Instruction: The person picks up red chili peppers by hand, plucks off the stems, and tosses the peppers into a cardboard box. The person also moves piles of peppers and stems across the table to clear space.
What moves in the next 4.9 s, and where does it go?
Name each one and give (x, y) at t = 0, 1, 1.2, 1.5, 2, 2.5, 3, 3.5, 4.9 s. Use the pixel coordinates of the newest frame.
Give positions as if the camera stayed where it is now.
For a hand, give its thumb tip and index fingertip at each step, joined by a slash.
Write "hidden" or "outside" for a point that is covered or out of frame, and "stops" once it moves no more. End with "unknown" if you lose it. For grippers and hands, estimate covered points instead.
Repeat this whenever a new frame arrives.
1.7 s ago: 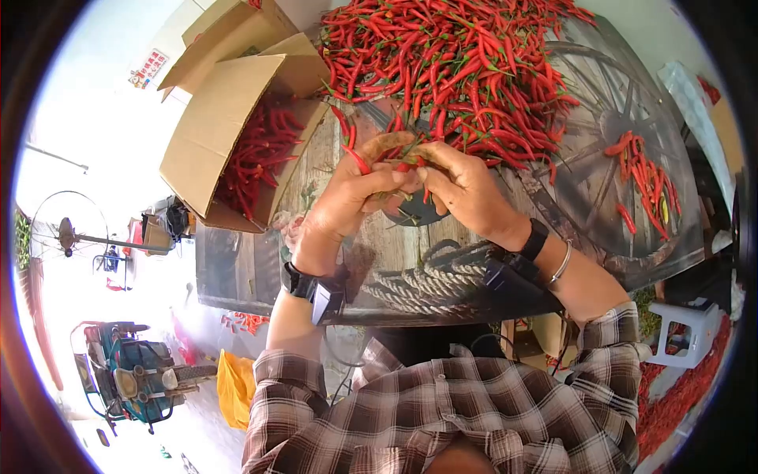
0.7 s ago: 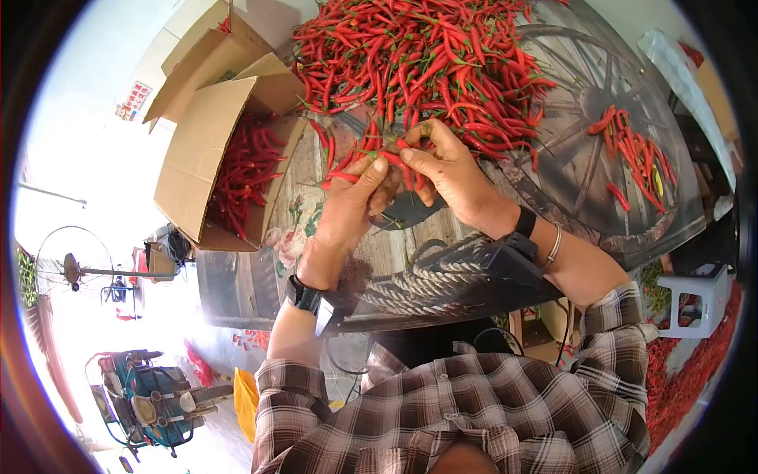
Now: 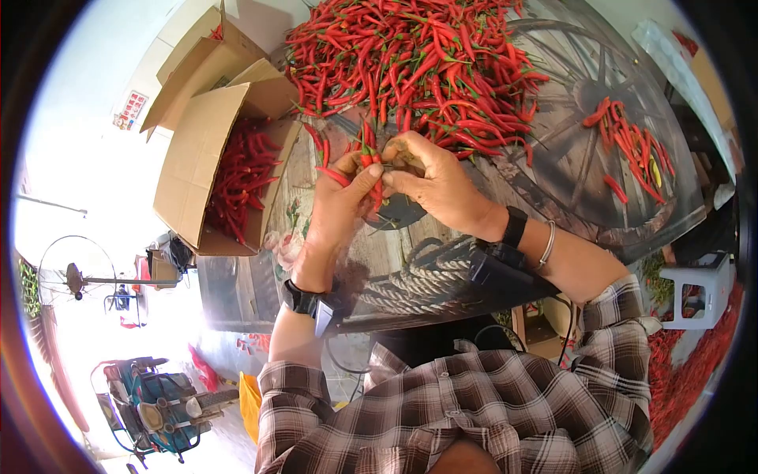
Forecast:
bunch of red chili peppers: (361, 175) (373, 185) (334, 167) hidden hidden hidden hidden hidden hidden
red chili pepper: (313, 134) (313, 134) (313, 134) (313, 134) (317, 132) (334, 147) (358, 168) (364, 150) (364, 163)
left hand: (372, 161)/(380, 162) (397, 183)/(398, 172) (318, 153)/(329, 154) (238, 159)/(248, 145) (328, 147)/(312, 143) (363, 158)/(372, 143) (345, 147)/(352, 140) (378, 159)/(374, 153) (388, 169)/(392, 168)
right hand: (388, 175)/(385, 163) (410, 143)/(407, 158) (405, 145)/(402, 158) (401, 148)/(403, 165) (382, 202)/(371, 191) (389, 165)/(382, 164) (394, 167)/(386, 170) (400, 166)/(385, 158) (398, 162)/(399, 165)

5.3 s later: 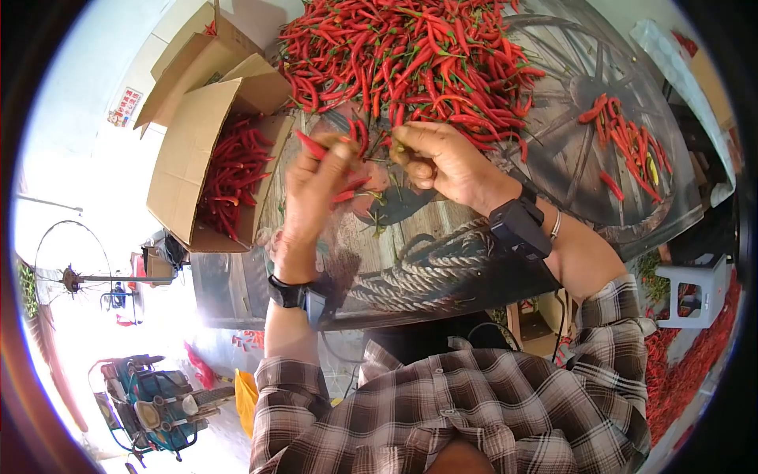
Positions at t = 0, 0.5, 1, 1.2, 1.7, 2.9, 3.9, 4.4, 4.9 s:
red chili pepper: (313, 146) (299, 156) (282, 142) (327, 151) (343, 172) hidden hidden hidden hidden
red chili pepper: (318, 154) (318, 154) (316, 149) (363, 157) (359, 164) hidden hidden hidden hidden
curved red chili pepper: (362, 135) (362, 135) (362, 135) (362, 135) (362, 135) (362, 135) (362, 135) (362, 135) (347, 128)
left hand: (350, 142)/(354, 143) (321, 161)/(307, 167) (306, 139)/(316, 148) (349, 148)/(359, 163) (375, 164)/(369, 156) (354, 155)/(344, 145) (265, 139)/(272, 130) (344, 141)/(343, 142) (343, 139)/(348, 144)
right hand: (399, 134)/(398, 144) (397, 139)/(389, 145) (382, 160)/(377, 168) (373, 181)/(376, 196) (379, 175)/(384, 194) (383, 168)/(382, 187) stops

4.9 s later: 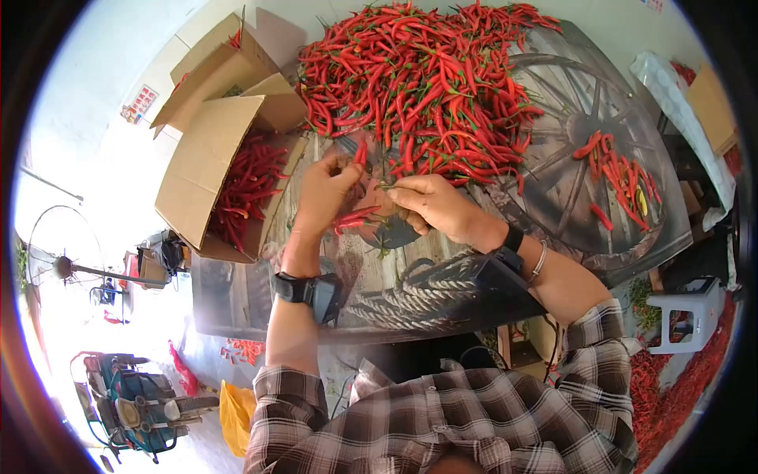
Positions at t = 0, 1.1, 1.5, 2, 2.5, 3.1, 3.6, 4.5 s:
red chili pepper: (359, 213) (359, 213) (359, 213) (357, 221) (365, 208) (379, 203) (387, 210) (365, 190)
red chili pepper: (349, 224) (349, 224) (349, 224) (354, 227) (365, 224) (369, 190) (371, 184) (349, 176)
curved red chili pepper: (361, 155) (378, 192) hidden hidden hidden hidden hidden hidden
left hand: (356, 165)/(360, 170) (375, 178)/(376, 176) (318, 165)/(317, 153) (353, 229)/(352, 209) (369, 216)/(371, 207) (383, 192)/(383, 172) (367, 180)/(380, 177) (344, 174)/(354, 165)
right hand: (391, 196)/(395, 212) (387, 202)/(386, 206) (391, 201)/(391, 206) (399, 186)/(397, 177) (400, 176)/(402, 178) (417, 156)/(413, 162) (398, 188)/(399, 187) (389, 200)/(398, 211)

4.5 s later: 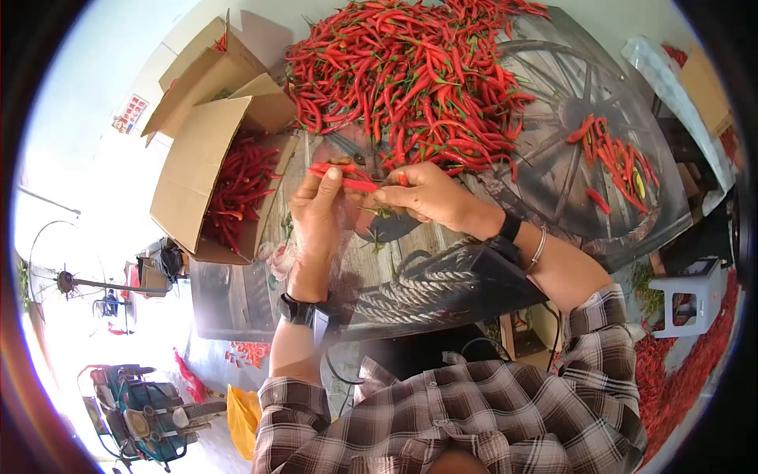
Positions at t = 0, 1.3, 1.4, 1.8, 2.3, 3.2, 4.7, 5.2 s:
left hand: (333, 169)/(343, 160) (361, 179)/(365, 183) (336, 168)/(344, 174) (214, 174)/(221, 162) (262, 174)/(257, 164) (367, 203)/(361, 189) (372, 206)/(380, 203) (358, 185)/(355, 169)
right hand: (380, 193)/(390, 204) (379, 205)/(367, 166) (384, 194)/(375, 158) (387, 191)/(379, 184) (389, 191)/(382, 192) (386, 198)/(400, 201) (415, 145)/(431, 149) (410, 161)/(415, 159)

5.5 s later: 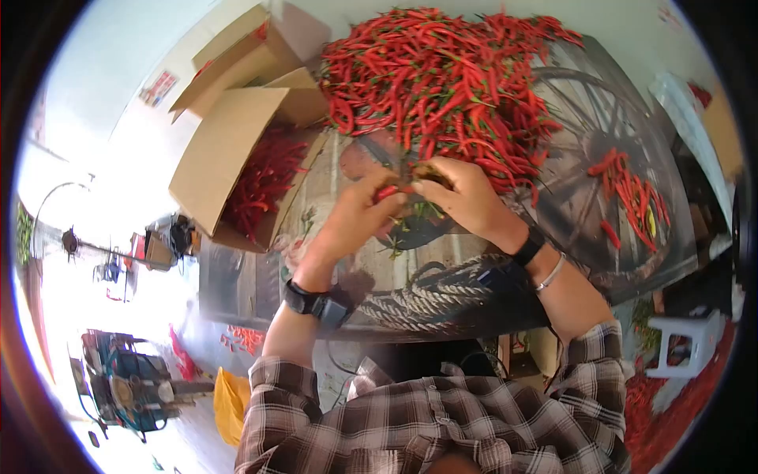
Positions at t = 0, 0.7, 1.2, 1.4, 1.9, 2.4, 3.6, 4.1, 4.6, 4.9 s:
handful of red chili peppers: (386, 192) (364, 183) (366, 185) hidden hidden hidden (340, 177) (346, 173) stops
red chili pepper: hidden hidden (429, 151) (521, 114) hidden hidden hidden hidden hidden hidden
left hand: (404, 198)/(407, 187) (379, 187)/(383, 189) (382, 179)/(387, 177) (361, 170)/(374, 176) (335, 161)/(355, 169) (339, 159)/(357, 172) (333, 159)/(355, 171) (358, 168)/(368, 171) (363, 174)/(375, 177) (360, 175)/(371, 177)
right hand: (420, 187)/(423, 189) (419, 179)/(418, 171) (455, 150)/(455, 150) (553, 119)/(547, 123) (487, 180)/(487, 175) (419, 189)/(426, 178) (419, 176)/(412, 158) (384, 135)/(386, 137) (372, 155)/(376, 157) (370, 185)/(375, 185)

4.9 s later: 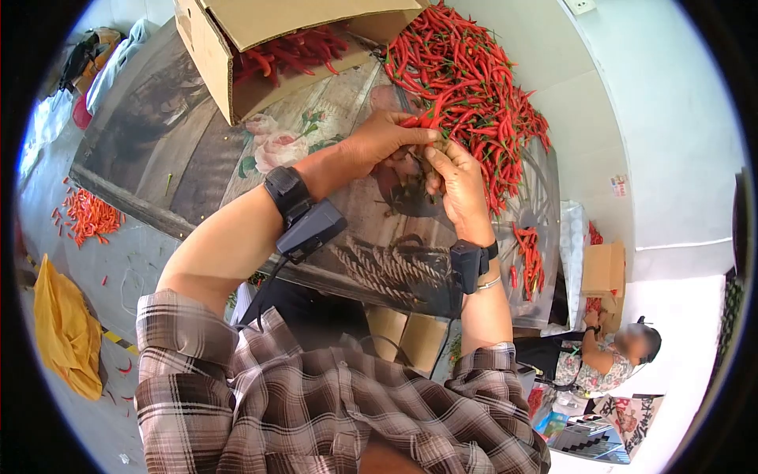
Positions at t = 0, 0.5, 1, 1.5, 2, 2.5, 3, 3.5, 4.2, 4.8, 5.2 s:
handful of red chili peppers: (420, 123) (423, 135) (408, 108) (424, 148) (429, 165) (403, 115) (393, 119) (424, 136) (416, 132) (412, 125) (410, 121)
left hand: (437, 134)/(432, 140) (432, 147)/(430, 141) (430, 121)/(421, 127) (425, 159)/(426, 151) (426, 171)/(423, 161) (416, 105)/(421, 117) (403, 103)/(418, 109) (444, 156)/(436, 154) (432, 141)/(435, 147) (439, 134)/(427, 139) (435, 129)/(425, 137)
right hand: (431, 146)/(425, 147) (433, 154)/(434, 164) (461, 152)/(453, 149) (444, 148)/(444, 149) (459, 152)/(449, 165) (450, 194)/(449, 190) (437, 146)/(441, 142) (451, 130)/(448, 134) (473, 160)/(470, 155) (468, 149)/(473, 149) (435, 160)/(437, 157)

